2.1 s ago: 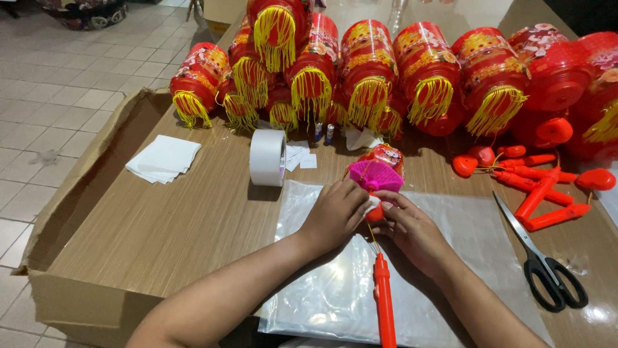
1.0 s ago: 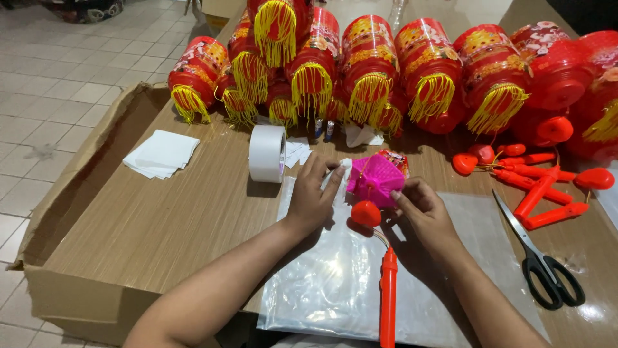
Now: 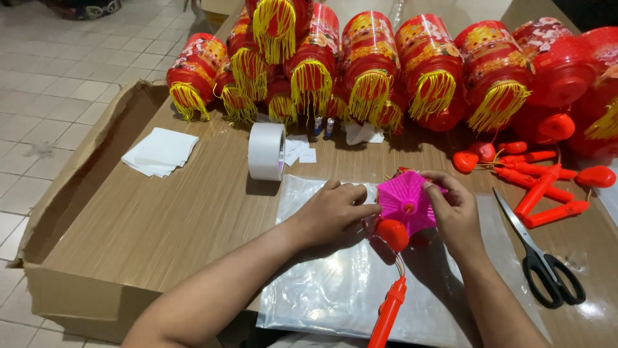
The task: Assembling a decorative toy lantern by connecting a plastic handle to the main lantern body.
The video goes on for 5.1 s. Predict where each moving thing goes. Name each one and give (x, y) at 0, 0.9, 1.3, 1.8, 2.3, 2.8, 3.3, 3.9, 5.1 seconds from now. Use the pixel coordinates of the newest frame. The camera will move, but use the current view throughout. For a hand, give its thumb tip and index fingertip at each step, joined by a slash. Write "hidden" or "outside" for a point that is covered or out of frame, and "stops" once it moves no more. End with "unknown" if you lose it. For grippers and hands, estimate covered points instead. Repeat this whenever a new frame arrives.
small red toy lantern with pink roof and handle: (406, 201) (395, 198) (404, 197) (394, 203) (391, 204) (384, 209) (382, 200) (375, 182) (394, 157)
crumpled white tissue: (371, 196) (376, 196) (366, 185) (375, 203) (378, 204) (367, 189) (387, 200) (384, 200) (360, 180)
left hand: (367, 219)/(379, 210) (372, 220)/(377, 195) (359, 195)/(361, 182) (370, 219)/(377, 205) (370, 236)/(387, 214) (367, 220)/(372, 195) (379, 212)/(385, 199) (385, 212)/(382, 200) (359, 188)/(359, 181)
right hand: (427, 185)/(418, 176) (413, 186)/(407, 176) (424, 183)/(416, 172) (411, 191)/(402, 180) (398, 199)/(391, 187) (396, 202)/(386, 191) (398, 200)/(392, 190) (396, 202)/(393, 190) (420, 189)/(418, 179)

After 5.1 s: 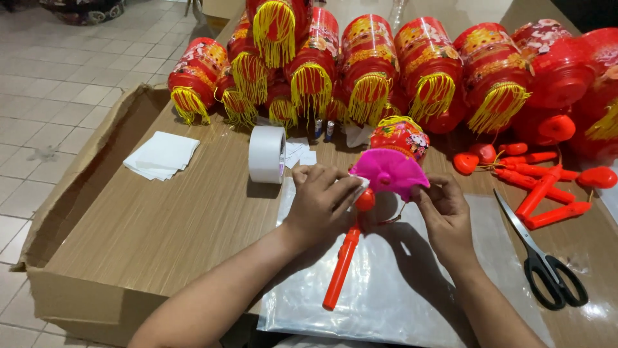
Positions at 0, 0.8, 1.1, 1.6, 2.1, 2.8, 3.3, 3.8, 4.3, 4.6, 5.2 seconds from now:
small red toy lantern with pink roof and handle: (394, 159) (389, 171) (382, 181) (374, 187) (380, 181) (380, 178) (381, 167) (412, 179) (420, 174) (411, 175) (398, 185)
crumpled white tissue: (360, 183) (362, 187) (363, 189) (371, 200) (362, 193) (355, 183) (375, 198) (368, 202) (360, 206) (357, 217) (351, 235)
left hand: (359, 191)/(359, 184) (358, 215)/(366, 200) (361, 200)/(364, 190) (359, 207)/(368, 203) (363, 197)/(361, 191) (352, 179)/(358, 178) (367, 209)/(375, 197) (372, 226)/(383, 211) (369, 210)/(372, 188) (374, 218)/(374, 211) (370, 219)/(364, 200)
right hand: (420, 191)/(418, 181) (417, 189)/(419, 176) (410, 196)/(413, 180) (397, 202)/(394, 188) (404, 196)/(404, 185) (409, 194)/(412, 178) (433, 184)/(403, 174) (400, 209)/(416, 176) (428, 192)/(418, 166) (415, 192)/(410, 171) (392, 217)/(401, 179)

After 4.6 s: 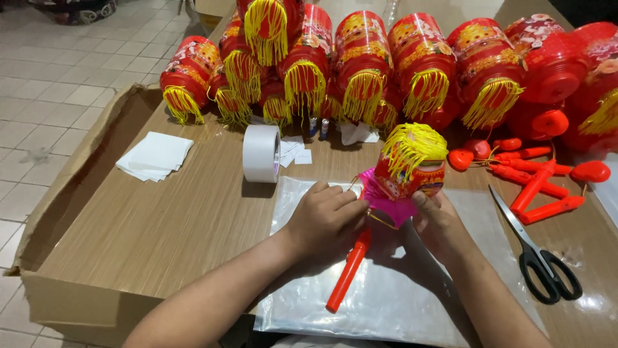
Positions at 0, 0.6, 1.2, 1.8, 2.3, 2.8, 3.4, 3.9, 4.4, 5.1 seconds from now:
small red toy lantern with pink roof and handle: (406, 173) (393, 183) (397, 176) (403, 175) (401, 176) (402, 179) (414, 172) (398, 181) (395, 182) (402, 176)
crumpled white tissue: (352, 216) (346, 235) (356, 245) (354, 223) (363, 237) (355, 227) hidden hidden hidden (359, 184)
left hand: (369, 217)/(369, 210) (365, 218)/(359, 198) (373, 220)/(367, 216) (375, 221)/(369, 208) (376, 218)/(378, 212) (366, 203)/(365, 199) (400, 266)/(398, 248) (362, 205)/(364, 196) (373, 226)/(369, 223) (355, 198)/(357, 189)
right hand: (410, 190)/(404, 169) (387, 216)/(396, 177) (387, 206)/(400, 173) (397, 202)/(399, 177) (395, 197)/(394, 171) (401, 185)/(397, 173) (409, 190)/(413, 166) (384, 218)/(415, 164) (382, 213)/(414, 163) (389, 204)/(419, 158)

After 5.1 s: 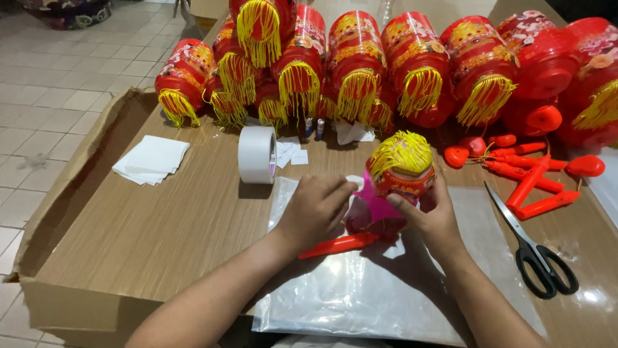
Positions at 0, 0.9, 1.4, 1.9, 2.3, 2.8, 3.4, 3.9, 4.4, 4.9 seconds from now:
small red toy lantern with pink roof and handle: (397, 175) (388, 183) (388, 181) (381, 183) (389, 181) (389, 189) stops
crumpled white tissue: (354, 184) (352, 204) (350, 214) (357, 236) (355, 209) (361, 236) (358, 220) (355, 227) (349, 207) (340, 195)
left hand: (351, 198)/(353, 189) (365, 218)/(367, 214) (356, 235)/(361, 197) (366, 227)/(369, 215) (368, 232)/(362, 196) (364, 218)/(371, 215) (375, 244)/(366, 205) (354, 209)/(364, 208) (362, 214)/(358, 194) (342, 204)/(345, 193)
right hand: (385, 203)/(414, 157) (376, 221)/(411, 168) (392, 195)/(403, 156) (376, 209)/(405, 166) (400, 197)/(401, 161) (379, 206)/(412, 166) (399, 203)/(411, 153) (382, 205)/(404, 170) (404, 198)/(410, 167) (412, 193)/(413, 165)

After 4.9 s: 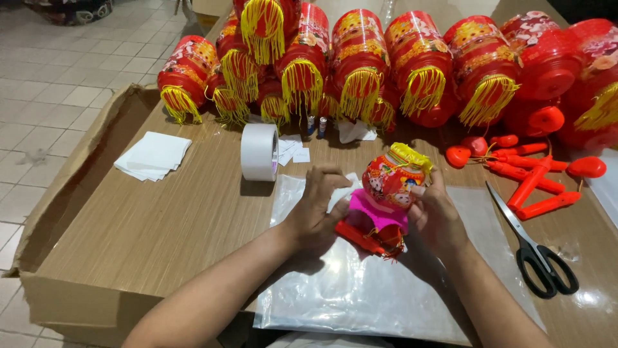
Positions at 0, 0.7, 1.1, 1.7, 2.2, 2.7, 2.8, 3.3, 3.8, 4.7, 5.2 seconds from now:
small red toy lantern with pink roof and handle: (392, 186) (386, 205) (386, 192) (389, 183) (390, 193) (386, 203) (388, 198) (393, 194) (378, 215) (381, 202) (375, 214)
crumpled white tissue: (343, 192) (379, 204) (370, 187) (366, 194) (372, 204) (371, 200) (381, 214) (365, 199) (358, 187) (376, 206) (348, 181)
left hand: (345, 202)/(348, 190) (378, 228)/(389, 207) (364, 212)/(374, 193) (359, 206)/(368, 204) (364, 224)/(372, 212) (363, 218)/(368, 206) (373, 229)/(383, 218) (361, 217)/(370, 206) (353, 201)/(359, 190) (370, 222)/(373, 208) (344, 191)/(351, 184)
right hand: (415, 191)/(416, 163) (399, 197)/(395, 178) (407, 181)/(380, 169) (428, 186)/(401, 185) (414, 184)/(377, 188) (399, 194)/(385, 172) (401, 191)/(387, 167) (421, 189)/(387, 183) (388, 207)/(380, 175) (396, 199)/(395, 174) (402, 202)/(385, 178)

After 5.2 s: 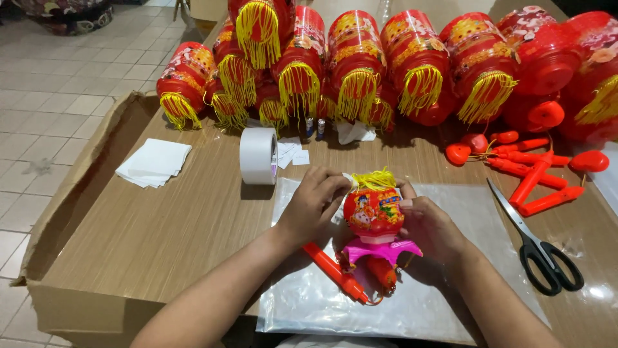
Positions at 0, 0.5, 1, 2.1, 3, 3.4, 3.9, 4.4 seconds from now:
small red toy lantern with pink roof and handle: (375, 216) (382, 203) (376, 197) (370, 211) (369, 206) (366, 214) (367, 202) (367, 194)
crumpled white tissue: (347, 184) (384, 214) (361, 198) (360, 200) (360, 199) (354, 196) (362, 201) (366, 204)
left hand: (343, 194)/(349, 186) (369, 230)/(377, 216) (355, 211)/(362, 199) (358, 210)/(361, 199) (357, 205)/(361, 196) (352, 198)/(354, 189) (359, 206)/(360, 199) (366, 218)/(369, 212)
right hand: (401, 203)/(384, 180) (394, 198)/(387, 176) (403, 197)/(393, 167) (382, 223)/(373, 180) (386, 215)/(383, 177) (382, 213)/(382, 176) (366, 221)/(380, 177) (379, 206)/(390, 172)

